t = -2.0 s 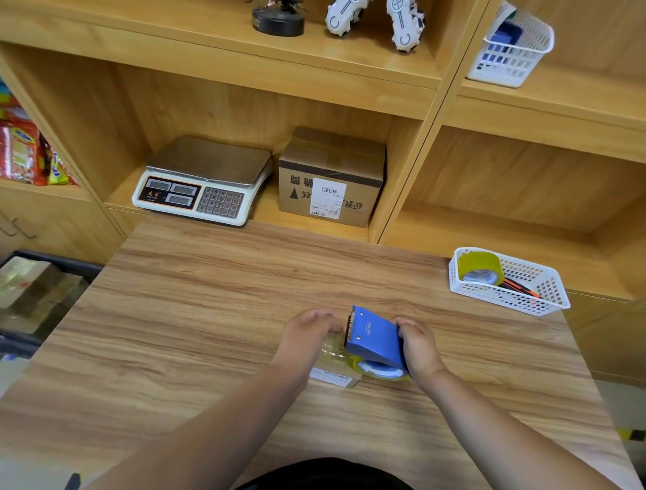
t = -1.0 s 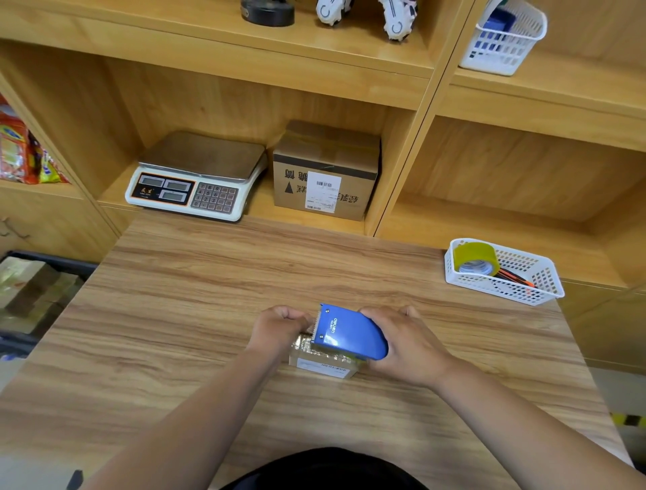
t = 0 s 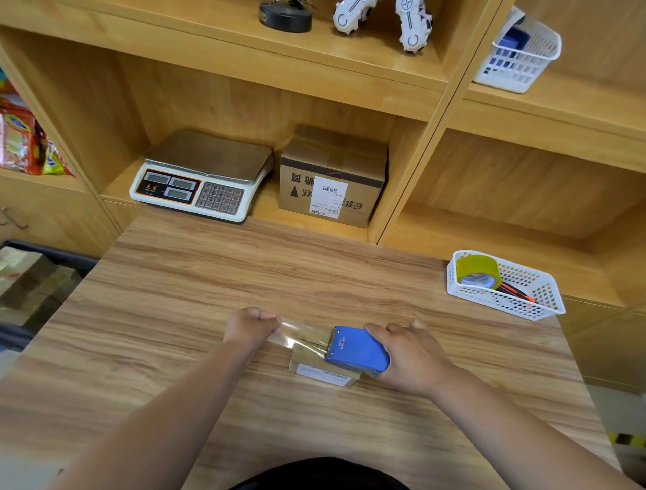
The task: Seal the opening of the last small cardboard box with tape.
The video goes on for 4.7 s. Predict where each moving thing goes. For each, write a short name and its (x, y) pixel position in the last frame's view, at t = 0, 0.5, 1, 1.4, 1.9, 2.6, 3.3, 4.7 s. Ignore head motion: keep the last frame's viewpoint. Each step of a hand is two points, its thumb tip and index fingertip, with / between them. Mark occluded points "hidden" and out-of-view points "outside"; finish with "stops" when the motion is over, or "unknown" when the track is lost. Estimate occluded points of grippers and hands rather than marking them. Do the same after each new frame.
blue tape dispenser: (358, 351) (357, 351) (356, 351) (355, 352) (357, 353) (360, 352) (391, 357) (397, 367)
left hand: (279, 320)/(278, 324) (276, 330)/(279, 332) (286, 336)/(286, 337) (292, 337)/(291, 339) (298, 328)/(304, 321) (324, 362)/(334, 306) (335, 373)/(342, 315) (359, 376)/(362, 331)
right hand: (366, 362)/(360, 321) (369, 359)/(358, 316) (371, 360)/(358, 317) (372, 361)/(357, 317) (374, 362)/(357, 319) (378, 362)/(360, 318) (408, 372)/(389, 328) (411, 383)/(396, 335)

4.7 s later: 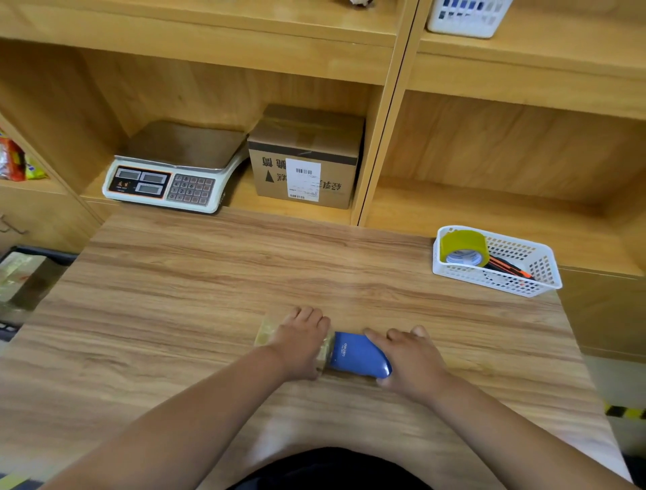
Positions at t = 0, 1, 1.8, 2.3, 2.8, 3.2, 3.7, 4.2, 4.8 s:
small cardboard box: (296, 343) (258, 347) (267, 347) (267, 346) (271, 347) (280, 352) (282, 370) (282, 373) (286, 368)
blue tape dispenser: (359, 356) (291, 338) (334, 342) (355, 348) (328, 351) (329, 353) (307, 355) (294, 355) (359, 363)
left hand: (322, 366)/(326, 318) (258, 372)/(257, 298) (267, 370)/(271, 309) (268, 370)/(273, 309) (270, 368)/(274, 308) (289, 368)/(295, 316) (259, 387)/(267, 325) (270, 386)/(275, 323) (269, 388)/(277, 326)
right hand: (374, 372)/(360, 322) (301, 360)/(293, 299) (335, 364)/(330, 305) (361, 367)/(349, 313) (338, 365)/(325, 313) (341, 366)/(327, 313) (318, 375)/(306, 318) (310, 368)/(293, 315) (364, 382)/(353, 322)

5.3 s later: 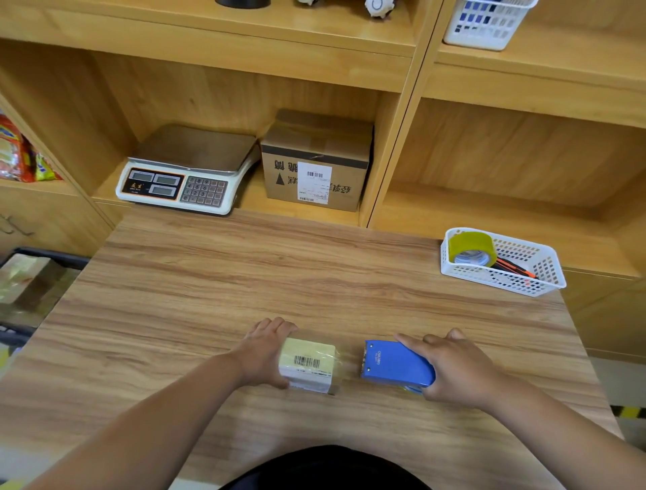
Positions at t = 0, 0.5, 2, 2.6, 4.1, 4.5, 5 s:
small cardboard box: (309, 366) (311, 366) (301, 355) (302, 349) (314, 356) stops
blue tape dispenser: (398, 365) (376, 367) (326, 339) (368, 344) (386, 352) (393, 354) (404, 355)
left hand: (292, 382)/(296, 322) (295, 384)/(297, 321) (306, 372)/(300, 306) (303, 372)/(305, 311) (335, 367)/(341, 319) (335, 370)/(341, 324) (337, 368)/(341, 327)
right hand: (406, 380)/(391, 328) (383, 381)/(373, 329) (343, 360)/(330, 299) (373, 369)/(362, 308) (403, 368)/(378, 315) (395, 377)/(384, 320) (411, 376)/(395, 321)

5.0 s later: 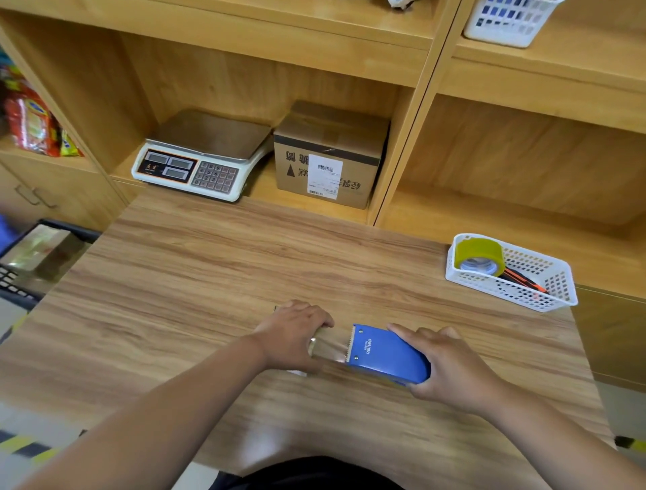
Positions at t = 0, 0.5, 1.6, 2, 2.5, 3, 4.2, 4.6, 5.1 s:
small cardboard box: (298, 351) (298, 356) (314, 362) (305, 361) (305, 358) (304, 355) (294, 343) stops
blue tape dispenser: (389, 356) (370, 349) (353, 346) (391, 333) (419, 339) stops
left hand: (323, 362)/(332, 322) (327, 325)/(327, 330) (339, 325)/(337, 331) (327, 326)/(328, 333) (319, 318)/(328, 329) (313, 315)/(332, 291) (301, 347)/(298, 300) (304, 338)/(298, 312) (291, 316)/(295, 314)
right hand: (396, 378)/(385, 321) (368, 369)/(369, 310) (361, 357)/(376, 342) (399, 336)/(408, 327) (370, 340)/(377, 329) (329, 329)/(329, 339) (303, 342)/(312, 307) (308, 320)/(310, 316) (288, 329)/(302, 318)

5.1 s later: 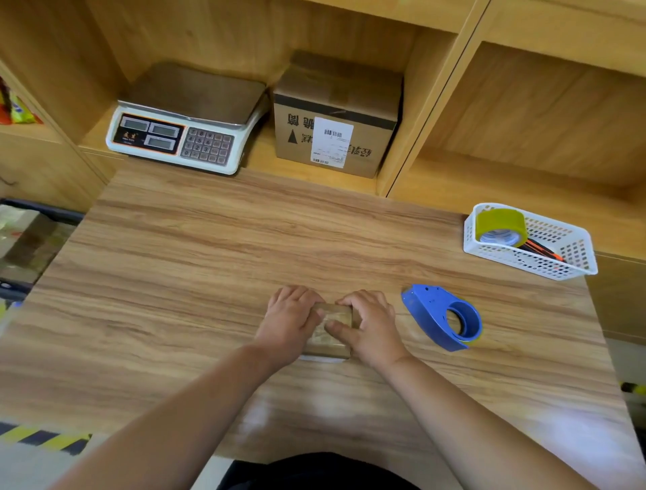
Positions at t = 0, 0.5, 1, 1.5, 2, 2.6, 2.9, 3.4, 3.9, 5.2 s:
small cardboard box: (327, 332) (327, 334) (321, 335) (321, 334) (319, 335) (320, 335) (302, 327) (301, 327) (312, 318) (310, 320)
left hand: (321, 306)/(323, 303) (318, 302)/(323, 305) (315, 334)/(317, 297) (311, 297)/(315, 305) (307, 294)/(314, 296) (303, 295)/(313, 298) (271, 294)/(285, 298) (296, 328)/(287, 297) (285, 313)/(282, 311) (282, 310)/(282, 304)
right hand: (324, 323)/(332, 306) (315, 333)/(333, 310) (315, 327)/(335, 308) (317, 325)/(337, 307) (308, 316)/(335, 310) (339, 311)/(338, 311) (310, 369)/(326, 295) (305, 344)/(304, 281) (291, 324)/(348, 283) (314, 292)/(339, 287)

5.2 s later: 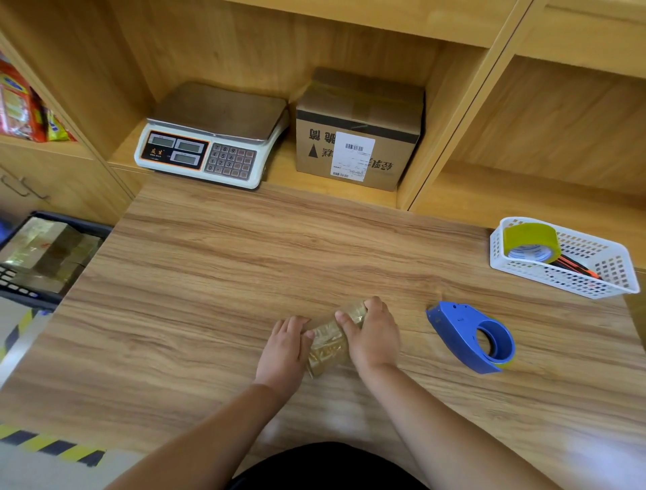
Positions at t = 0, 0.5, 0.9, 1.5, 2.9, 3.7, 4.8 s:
left hand: (306, 327)/(306, 321) (307, 327)/(300, 313) (321, 329)/(305, 312) (314, 329)/(308, 316) (348, 343)/(330, 305) (337, 322)/(333, 308) (324, 307)/(338, 309)
right hand: (338, 309)/(363, 304) (352, 311)/(364, 305) (340, 321)/(368, 300) (361, 324)/(364, 312) (330, 319)/(344, 296) (337, 325)/(349, 299) (354, 314)/(350, 304)

